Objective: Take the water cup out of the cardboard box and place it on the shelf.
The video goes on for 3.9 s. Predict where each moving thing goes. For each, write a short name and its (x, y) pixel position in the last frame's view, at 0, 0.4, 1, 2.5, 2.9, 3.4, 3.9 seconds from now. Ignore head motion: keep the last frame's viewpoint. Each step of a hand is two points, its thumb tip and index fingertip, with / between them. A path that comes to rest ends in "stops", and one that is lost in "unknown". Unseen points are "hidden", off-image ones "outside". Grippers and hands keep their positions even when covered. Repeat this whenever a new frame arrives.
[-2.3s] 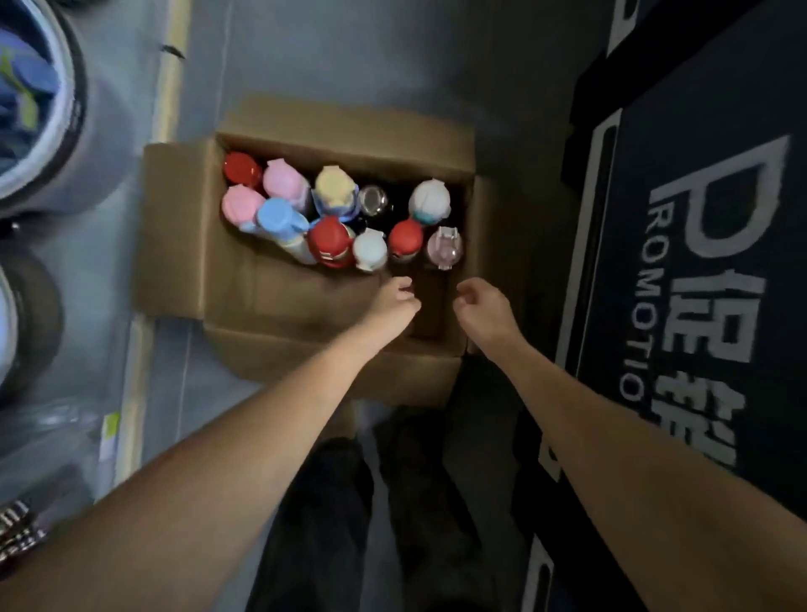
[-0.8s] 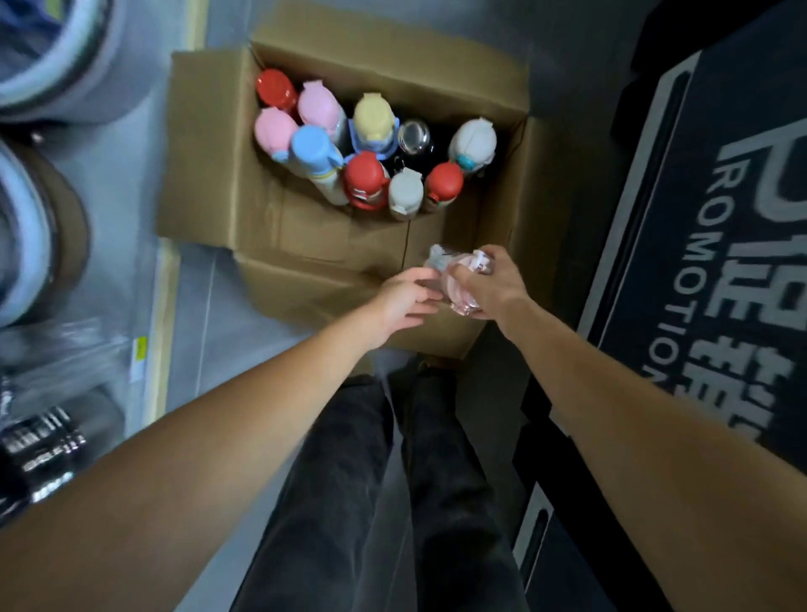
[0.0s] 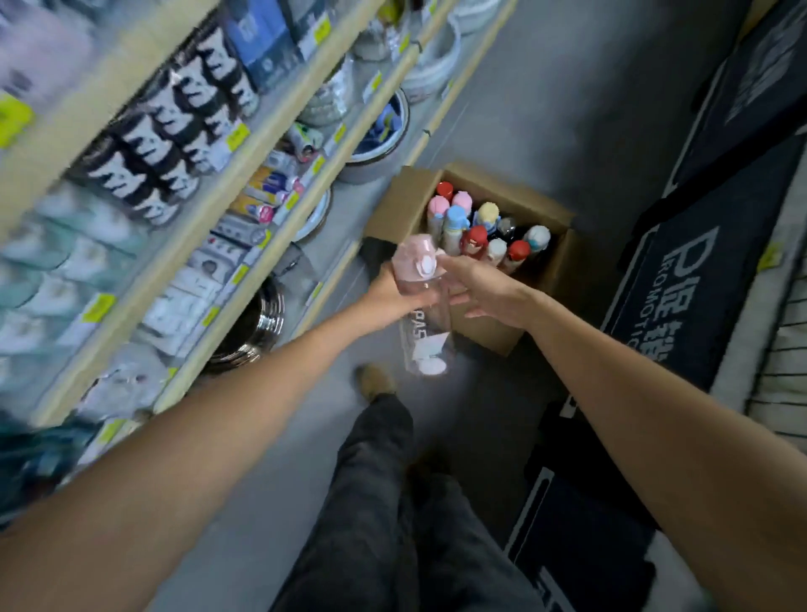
clear bottle with pale pink lid: (424, 307) (160, 436) outside hidden hidden hidden hidden
left hand: (436, 300)/(428, 270) (120, 421)/(142, 403) outside unknown
right hand: (440, 258)/(429, 279) (131, 457)/(154, 410) unknown

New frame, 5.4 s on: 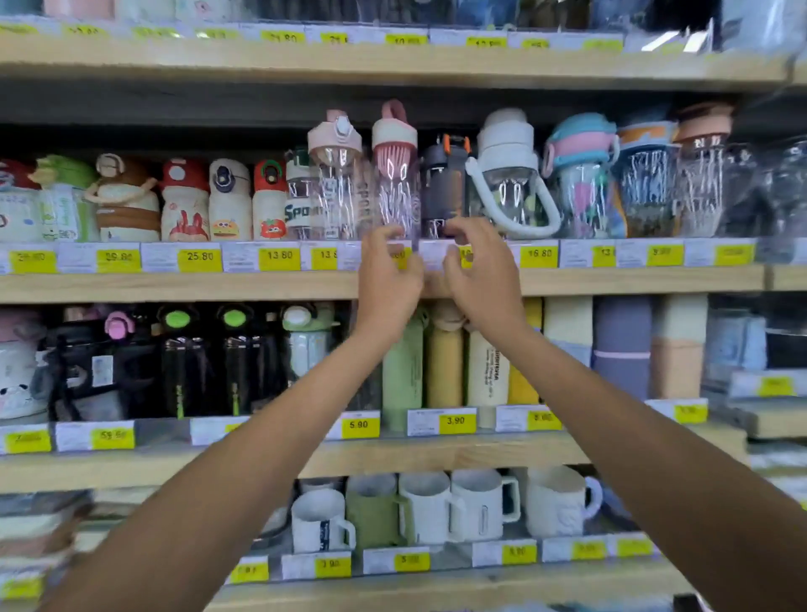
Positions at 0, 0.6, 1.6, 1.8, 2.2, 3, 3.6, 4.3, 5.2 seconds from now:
left hand: (411, 257)/(402, 231) outside outside outside outside outside outside outside outside
right hand: (454, 246)/(447, 223) outside unknown

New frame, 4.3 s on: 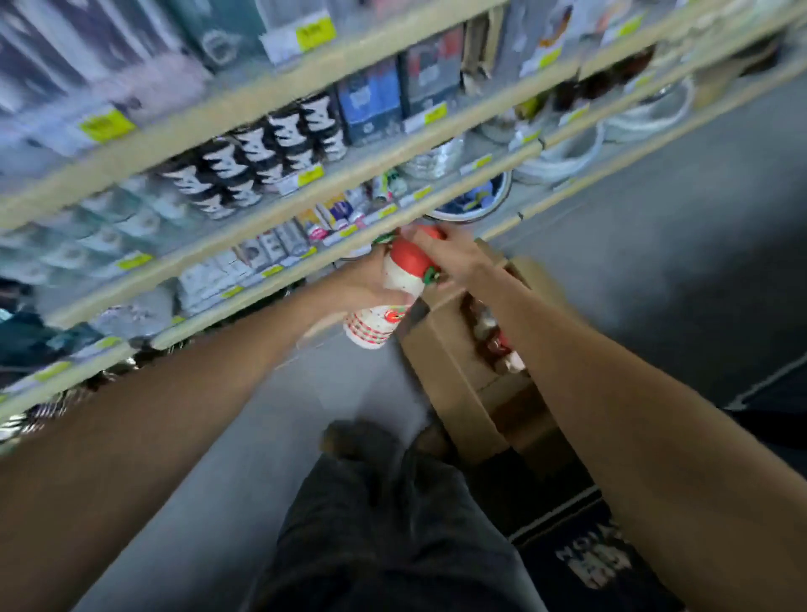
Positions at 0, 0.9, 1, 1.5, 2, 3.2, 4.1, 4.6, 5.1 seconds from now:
tomato-print bottle with red lid and green handle: (393, 289) outside hidden hidden hidden hidden hidden hidden hidden
left hand: (414, 304)/(414, 260) outside unknown

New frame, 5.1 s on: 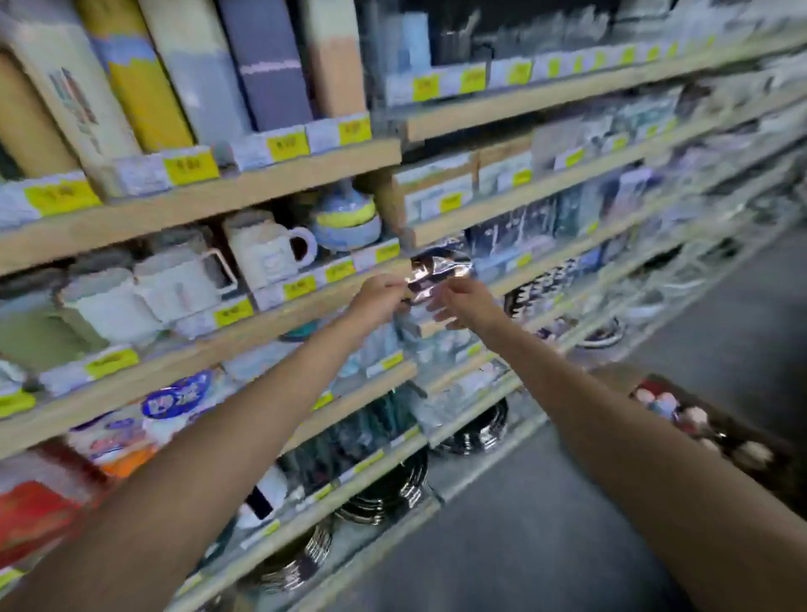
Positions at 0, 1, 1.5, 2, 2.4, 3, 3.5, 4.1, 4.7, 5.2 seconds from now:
tomato-print bottle with white lid: hidden (707, 453) (707, 453) (707, 453) (708, 453) (722, 467) (742, 389) (706, 260) (601, 202) (400, 203)
left hand: (409, 290)/(414, 291) (748, 351)/(751, 356) (759, 389)/(759, 392) (706, 447)/(707, 444) (691, 458)/(696, 451) (704, 462)/(709, 458) (726, 391)/(731, 382) (722, 255)/(674, 248) (592, 184)/(569, 196) (409, 182)/(368, 211)
right hand: (438, 289)/(430, 297) (771, 358)/(760, 362) (798, 394)/(788, 393) (725, 448)/(722, 449) (705, 448)/(712, 456) (722, 459)/(734, 470) (743, 381)/(743, 384) (697, 229)/(690, 232) (616, 208)/(582, 225) (415, 226)/(406, 220)

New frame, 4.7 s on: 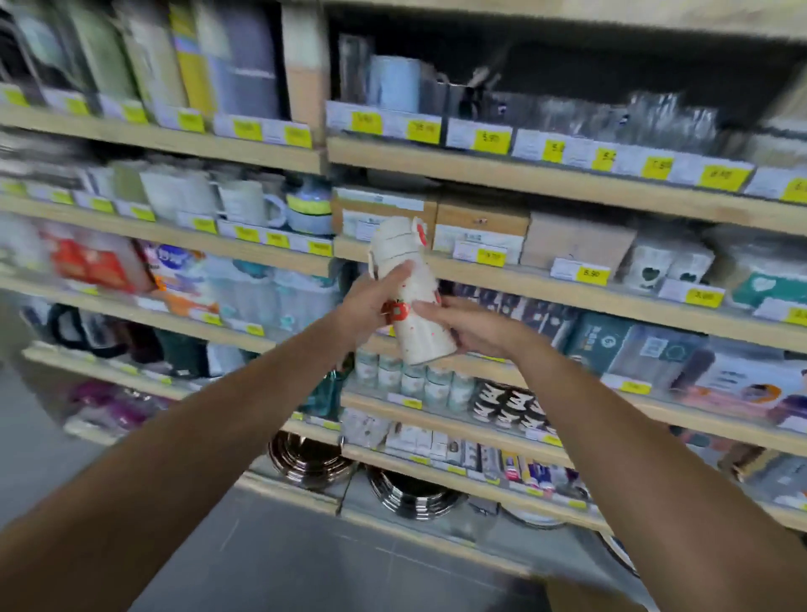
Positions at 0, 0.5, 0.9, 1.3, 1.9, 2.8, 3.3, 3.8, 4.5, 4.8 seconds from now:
tomato-print bottle with white lid: (411, 291) (114, 164) outside outside outside outside outside hidden hidden hidden
left hand: (411, 268)/(416, 274) (125, 154)/(150, 171) outside/(12, 67) outside outside outside outside (177, 128)/(189, 113) (486, 502)/(492, 513) outside
right hand: (411, 305)/(407, 309) (120, 183)/(143, 183) outside outside outside outside outside (196, 134)/(201, 129) (481, 528)/(484, 531) outside

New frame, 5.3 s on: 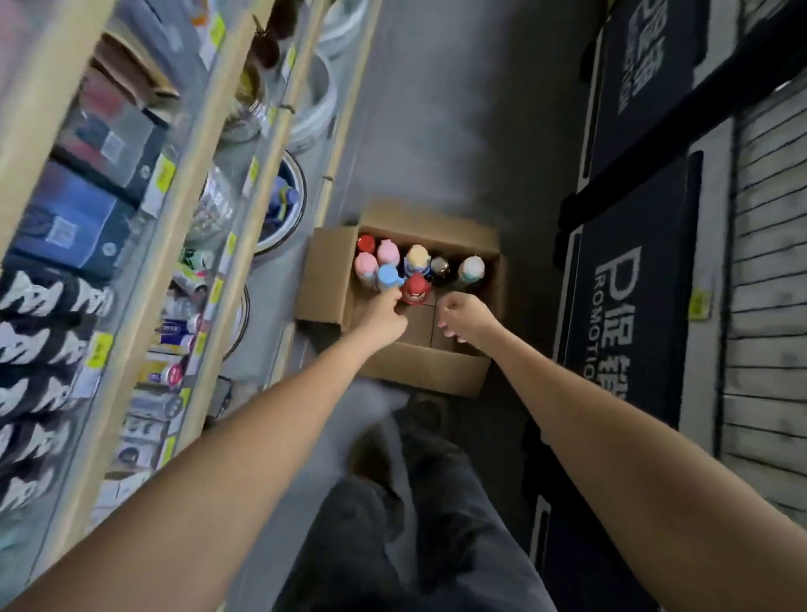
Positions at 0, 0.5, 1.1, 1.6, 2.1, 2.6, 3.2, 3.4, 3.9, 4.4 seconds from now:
cream bottle with red lid and red loop handle: (415, 290) (415, 290) (418, 286) (419, 310) (399, 286) (279, 350) outside hidden hidden hidden
left hand: (400, 319)/(399, 296) (411, 300)/(406, 277) (409, 301)/(405, 277) (413, 318)/(412, 298) (394, 297)/(390, 285) (267, 366)/(264, 350) outside unknown
right hand: (446, 314)/(437, 317) (428, 289)/(426, 290) (416, 296)/(423, 281) (414, 322)/(420, 302) (395, 299)/(400, 274) (242, 341)/(243, 326) unknown

